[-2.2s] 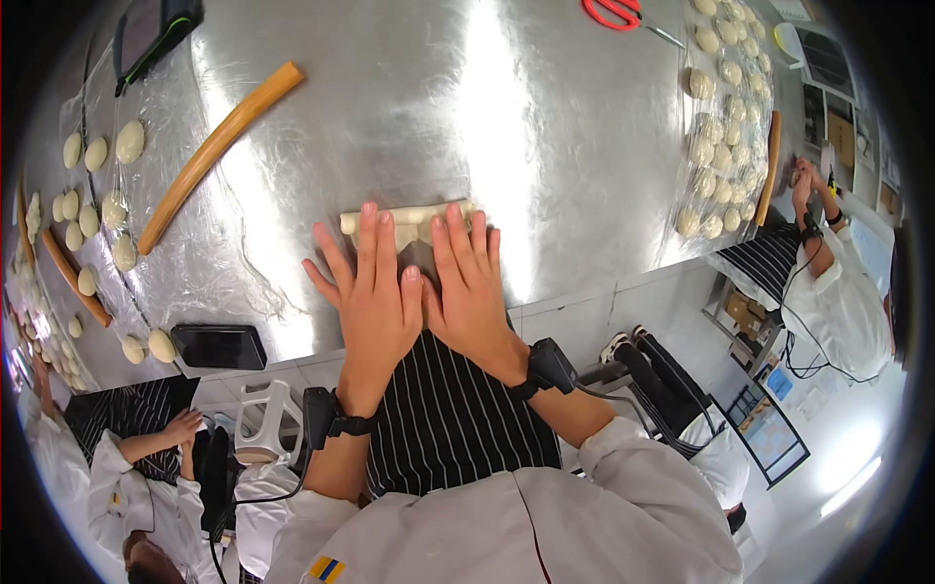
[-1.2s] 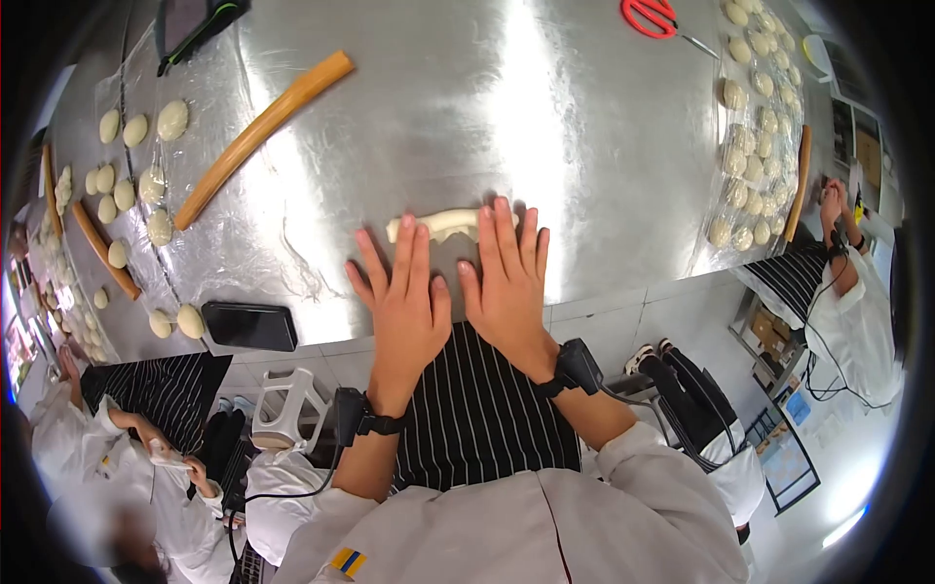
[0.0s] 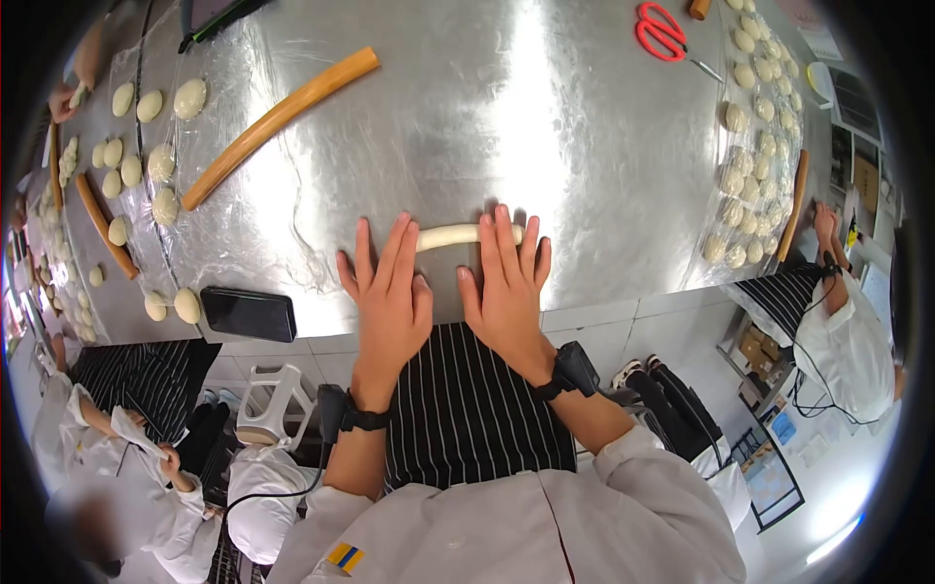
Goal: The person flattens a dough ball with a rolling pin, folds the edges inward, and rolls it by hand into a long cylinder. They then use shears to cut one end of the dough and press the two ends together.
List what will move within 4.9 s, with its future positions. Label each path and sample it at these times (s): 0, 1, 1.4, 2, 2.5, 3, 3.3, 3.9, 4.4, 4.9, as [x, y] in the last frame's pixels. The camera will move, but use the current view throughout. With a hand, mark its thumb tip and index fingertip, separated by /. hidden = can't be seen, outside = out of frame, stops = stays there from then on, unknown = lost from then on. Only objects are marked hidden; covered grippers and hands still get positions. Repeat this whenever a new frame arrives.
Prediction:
white dough piece: [456, 234] [449, 221] [453, 219] [463, 216] [466, 215] [468, 220] [466, 220] [469, 232] [469, 249] [475, 212]
left hand: [412, 285]/[409, 225] [423, 234]/[420, 209] [406, 220]/[420, 193] [454, 298]/[442, 244] [460, 302]/[449, 249] unknown
right hand: [467, 270]/[486, 218] [468, 207]/[474, 178] [479, 204]/[482, 168] [459, 278]/[467, 227] [463, 283]/[465, 234] [464, 289]/[466, 242] [468, 279]/[477, 229] [463, 296]/[471, 249] [466, 294]/[472, 242] [467, 215]/[481, 162]

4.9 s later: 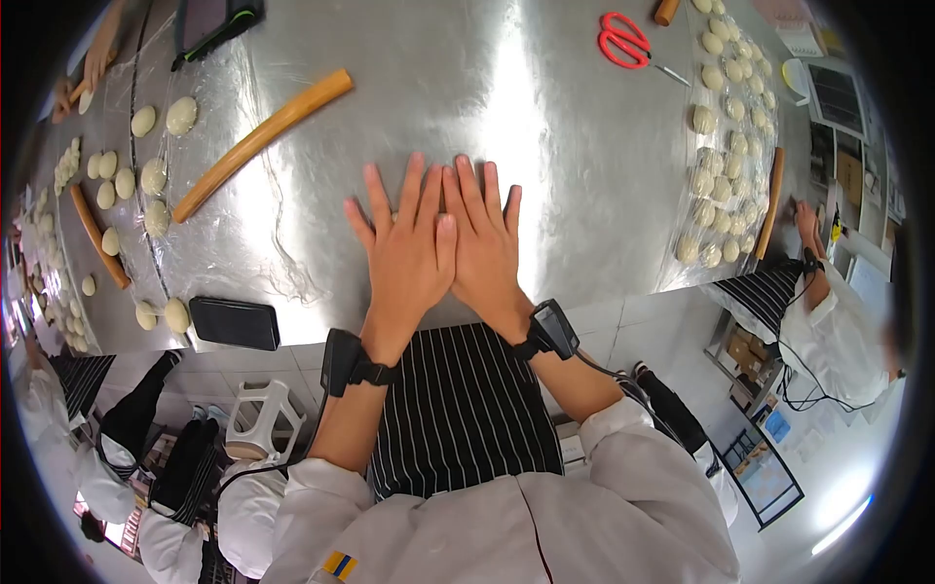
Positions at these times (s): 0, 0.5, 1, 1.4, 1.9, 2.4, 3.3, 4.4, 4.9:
white dough piece: [444, 222] [450, 203] [457, 230] [453, 248] [460, 240] [453, 217] [461, 240] [457, 240] [466, 246]
left hand: [445, 218]/[434, 171] [441, 207]/[423, 159] [442, 227]/[420, 179] [451, 247]/[435, 200] [436, 226]/[420, 179] [438, 155]/[430, 108] [440, 216]/[434, 171] [451, 235]/[438, 193] [456, 235]/[444, 190]
right hand: [437, 225]/[449, 174] [448, 202]/[469, 150] [464, 226]/[482, 176] [465, 239]/[481, 187] [475, 219]/[495, 166] [459, 155]/[485, 103] [471, 210]/[499, 158] [461, 234]/[482, 182] [471, 249]/[491, 200]

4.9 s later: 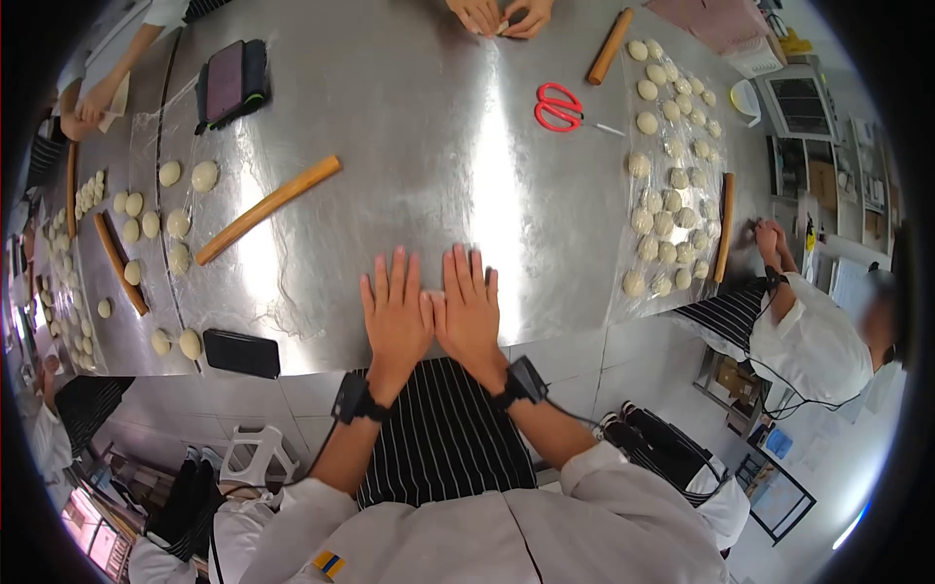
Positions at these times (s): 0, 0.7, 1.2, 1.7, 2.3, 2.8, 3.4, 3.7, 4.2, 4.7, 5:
white dough piece: [431, 293] [433, 249] [437, 245] [443, 257] [446, 286] [447, 286] [446, 270] [449, 286] [443, 279] [441, 274] [443, 303]
left hand: [422, 285]/[412, 250] [419, 205]/[411, 169] [423, 193]/[418, 156] [427, 216]/[422, 175] [428, 282]/[424, 245] [420, 283]/[418, 246] [446, 226]/[438, 190] [449, 256]/[443, 221] [430, 245]/[422, 205] [424, 226]/[418, 188] [416, 300]/[409, 263]
right hand: [435, 296]/[450, 256] [437, 200]/[456, 160] [441, 184]/[457, 143] [447, 198]/[462, 159] [461, 257]/[471, 216] [474, 256]/[486, 217] [449, 223]/[463, 184] [455, 248]/[465, 207] [455, 231]/[470, 191] [455, 217]/[470, 178] [467, 283]/[478, 243]

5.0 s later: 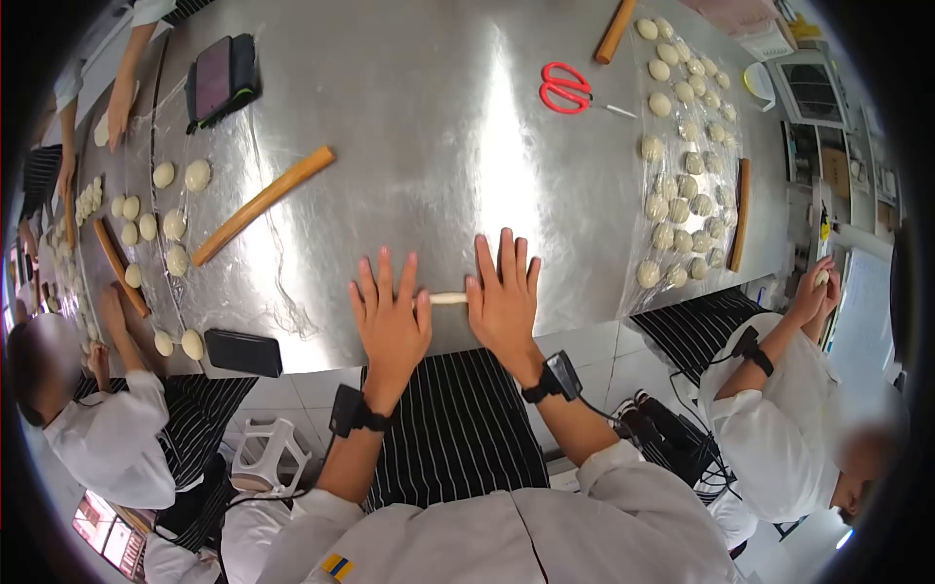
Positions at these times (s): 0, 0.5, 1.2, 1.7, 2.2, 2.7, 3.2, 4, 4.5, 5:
white dough piece: [446, 298] [444, 298] [443, 264] [444, 267] [449, 272] [444, 284] [442, 272] [446, 273] [445, 300] [432, 299]
left hand: [417, 295]/[409, 256] [408, 283]/[399, 246] [399, 200]/[394, 163] [400, 211]/[394, 172] [404, 212]/[397, 174] [394, 221]/[385, 184] [437, 240]/[439, 204] [428, 234]/[435, 195] [403, 310]/[402, 290] [388, 327]/[400, 303]
right hand: [470, 276]/[481, 234] [476, 280]/[487, 238] [464, 193]/[480, 151] [467, 188]/[483, 147] [475, 188]/[487, 148] [480, 203]/[492, 164] [445, 238]/[453, 195] [461, 241]/[465, 199] [483, 304]/[491, 292] [467, 316]/[458, 292]

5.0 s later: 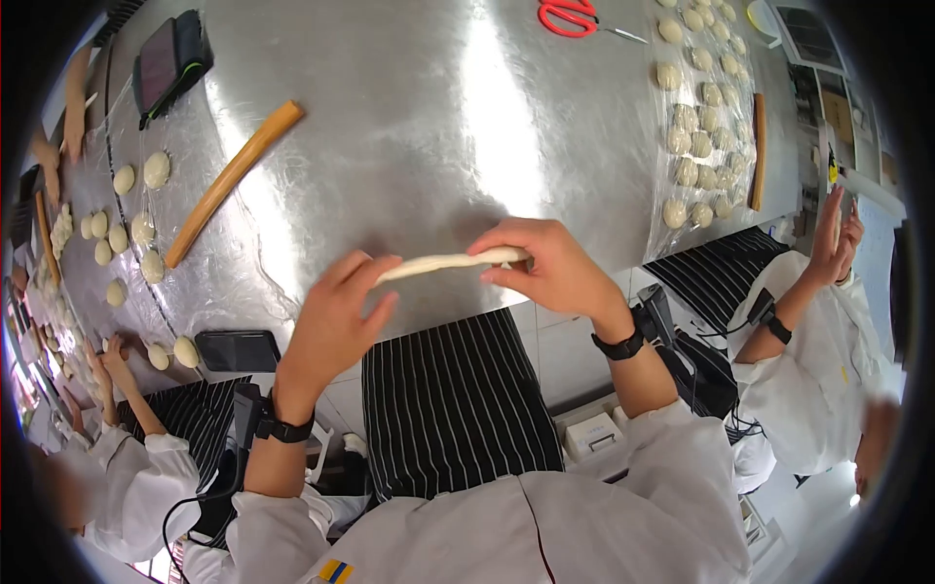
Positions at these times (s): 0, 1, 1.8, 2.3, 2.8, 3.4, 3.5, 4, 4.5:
white dough piece: [440, 261] [417, 203] [404, 202] [393, 203] [413, 196] [423, 199] [427, 199] [406, 201] [371, 210]
left hand: [391, 302]/[401, 271] [403, 229]/[403, 187] [361, 219]/[361, 198] [356, 227]/[356, 197] [396, 214]/[397, 189] [432, 213]/[436, 191] [427, 214]/[427, 190] [338, 250]/[331, 218] [331, 237]/[324, 214]
right hand: [485, 278]/[471, 250] [480, 191]/[475, 175] [447, 205]/[443, 186] [441, 193]/[434, 176] [459, 196]/[455, 177] [464, 202]/[462, 182] [465, 203]/[463, 186] [478, 202]/[474, 176] [429, 214]/[421, 193]

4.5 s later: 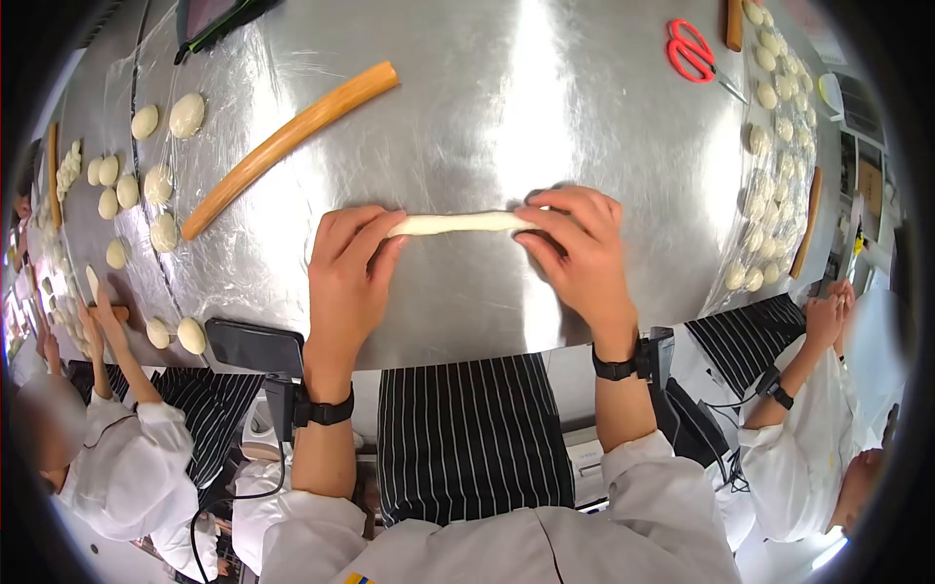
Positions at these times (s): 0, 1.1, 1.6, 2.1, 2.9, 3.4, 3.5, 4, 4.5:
white dough piece: [459, 222] [530, 222] [562, 215] [562, 218] [537, 220] [515, 221] [514, 221] [481, 222] [490, 219]
left hand: [401, 244]/[399, 214] [450, 247]/[472, 204] [578, 227]/[595, 209] [573, 237]/[593, 207] [416, 251]/[424, 212] [412, 237]/[417, 208] [411, 239]/[419, 209] [417, 237]/[427, 214] [410, 235]/[419, 206]
right hand: [523, 241]/[523, 217] [598, 231]/[606, 214] [611, 235]/[616, 220] [608, 233]/[617, 211] [610, 228]/[617, 216] [597, 238]/[610, 211] [582, 248]/[595, 214] [518, 234]/[520, 215] [533, 225]/[537, 207]

